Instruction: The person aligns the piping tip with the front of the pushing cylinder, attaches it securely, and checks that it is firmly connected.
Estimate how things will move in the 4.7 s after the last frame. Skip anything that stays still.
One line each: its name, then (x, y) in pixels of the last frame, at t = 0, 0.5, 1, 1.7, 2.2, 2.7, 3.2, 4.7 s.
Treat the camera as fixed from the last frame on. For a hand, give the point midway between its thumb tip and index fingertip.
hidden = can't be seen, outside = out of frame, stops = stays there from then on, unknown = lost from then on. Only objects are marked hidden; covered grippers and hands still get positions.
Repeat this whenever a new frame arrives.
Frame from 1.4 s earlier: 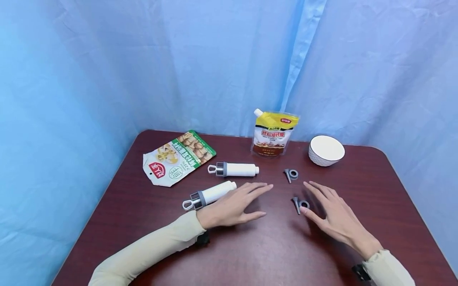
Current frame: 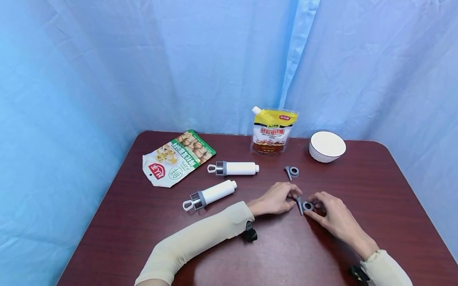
long gray piping tip: (300, 205) (298, 208) (294, 206) (291, 195) (290, 194) (290, 197) stops
gray coupler ring: (308, 206) (308, 207) (310, 206) (307, 199) (303, 195) (296, 196) (291, 198) (287, 196)
left hand: (300, 197) (298, 201) (294, 201) (289, 192) (288, 191) (288, 193) (290, 198) (267, 189)
right hand: (308, 207) (309, 207) (310, 205) (309, 199) (306, 196) (300, 196) (295, 198) (291, 195)

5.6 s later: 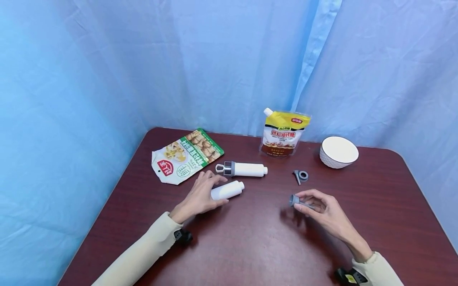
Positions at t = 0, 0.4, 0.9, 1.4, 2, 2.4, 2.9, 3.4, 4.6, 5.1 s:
white piping syringe cylinder: (218, 193) (218, 194) (220, 196) (230, 203) (239, 207) (242, 210) (242, 213) (240, 214) (243, 219) (242, 217)
long gray piping tip: (302, 203) (302, 204) (300, 206) (296, 207) (288, 210) (284, 214) stops
gray coupler ring: (295, 200) (294, 201) (292, 204) (288, 205) (280, 207) (275, 211) stops
left hand: (231, 190) (227, 194) (228, 196) (238, 204) (247, 208) (252, 211) (251, 213) stops
right hand: (299, 200) (298, 200) (297, 202) (293, 204) (284, 208) (279, 211) (277, 212) (275, 212) (278, 218) (276, 212)

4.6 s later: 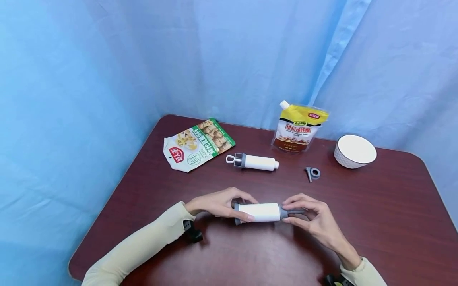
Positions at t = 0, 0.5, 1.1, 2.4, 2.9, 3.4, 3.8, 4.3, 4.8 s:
white piping syringe cylinder: (251, 213) (250, 211) (251, 208) (251, 208) (249, 206) (248, 205) (249, 203) (246, 201) (243, 200)
long gray piping tip: (292, 211) (290, 211) (292, 208) (291, 207) (289, 206) (286, 203) (286, 202) (283, 200) (280, 204)
gray coupler ring: (283, 211) (282, 210) (282, 208) (282, 207) (279, 205) (277, 203) (277, 202) (275, 201) (272, 203)
left hand: (259, 212) (259, 210) (261, 209) (262, 208) (259, 207) (257, 206) (258, 205) (255, 203) (250, 203)
right hand: (287, 214) (285, 209) (284, 204) (283, 198) (281, 203) (280, 203) (279, 202) (277, 200) (273, 203)

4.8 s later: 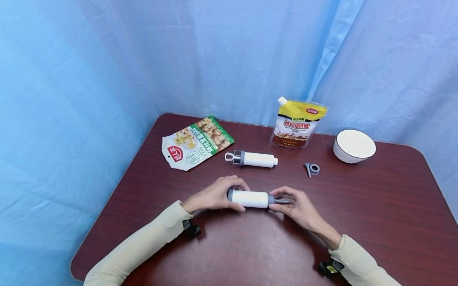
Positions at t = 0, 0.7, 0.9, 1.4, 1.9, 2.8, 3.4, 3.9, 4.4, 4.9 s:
long gray piping tip: (279, 201) (270, 202) stops
gray coupler ring: (271, 200) (263, 201) stops
left hand: (250, 200) (242, 199) (242, 198) (249, 189) (269, 177) (302, 158) (312, 160) (314, 161) (313, 164) (311, 169)
right hand: (272, 200) (265, 201) (264, 201) (271, 197) (290, 196) (322, 181) (321, 169) (319, 171) stops

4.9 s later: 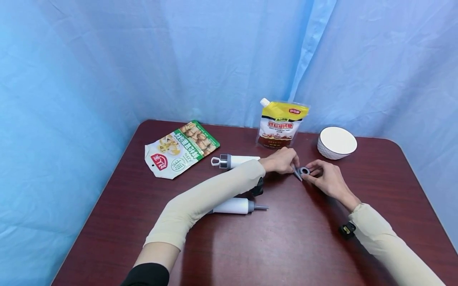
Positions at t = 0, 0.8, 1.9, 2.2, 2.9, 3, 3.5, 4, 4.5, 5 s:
long gray piping tip: (298, 174) (292, 173) (286, 170) (283, 168) (274, 174) (273, 175) (270, 179) (270, 180) stops
gray coupler ring: (305, 172) (306, 174) (303, 174) (301, 175) (287, 178) (285, 179) (275, 179) (266, 179) stops
left hand: (297, 168) (294, 168) (287, 166) (282, 164) (271, 171) (271, 172) (269, 174) (265, 179) stops
right hand: (308, 171) (309, 173) (307, 175) (305, 176) (290, 179) (289, 179) (279, 179) (270, 179) stops

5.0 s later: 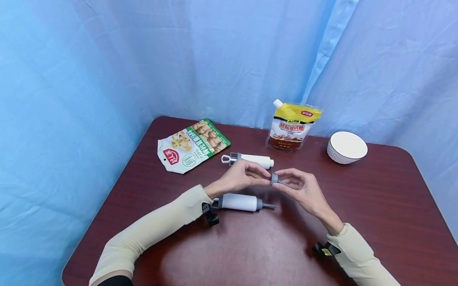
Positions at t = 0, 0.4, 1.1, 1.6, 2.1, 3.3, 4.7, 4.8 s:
white piping syringe cylinder: (250, 160) (250, 160) (252, 160) (253, 159) (251, 162) (250, 166) (253, 177) (253, 177)
long gray piping tip: (281, 181) (285, 180) (289, 181) stops
left hand: (273, 180) (264, 173) (251, 161) (251, 161) (249, 163) (250, 167) (252, 177) (252, 178)

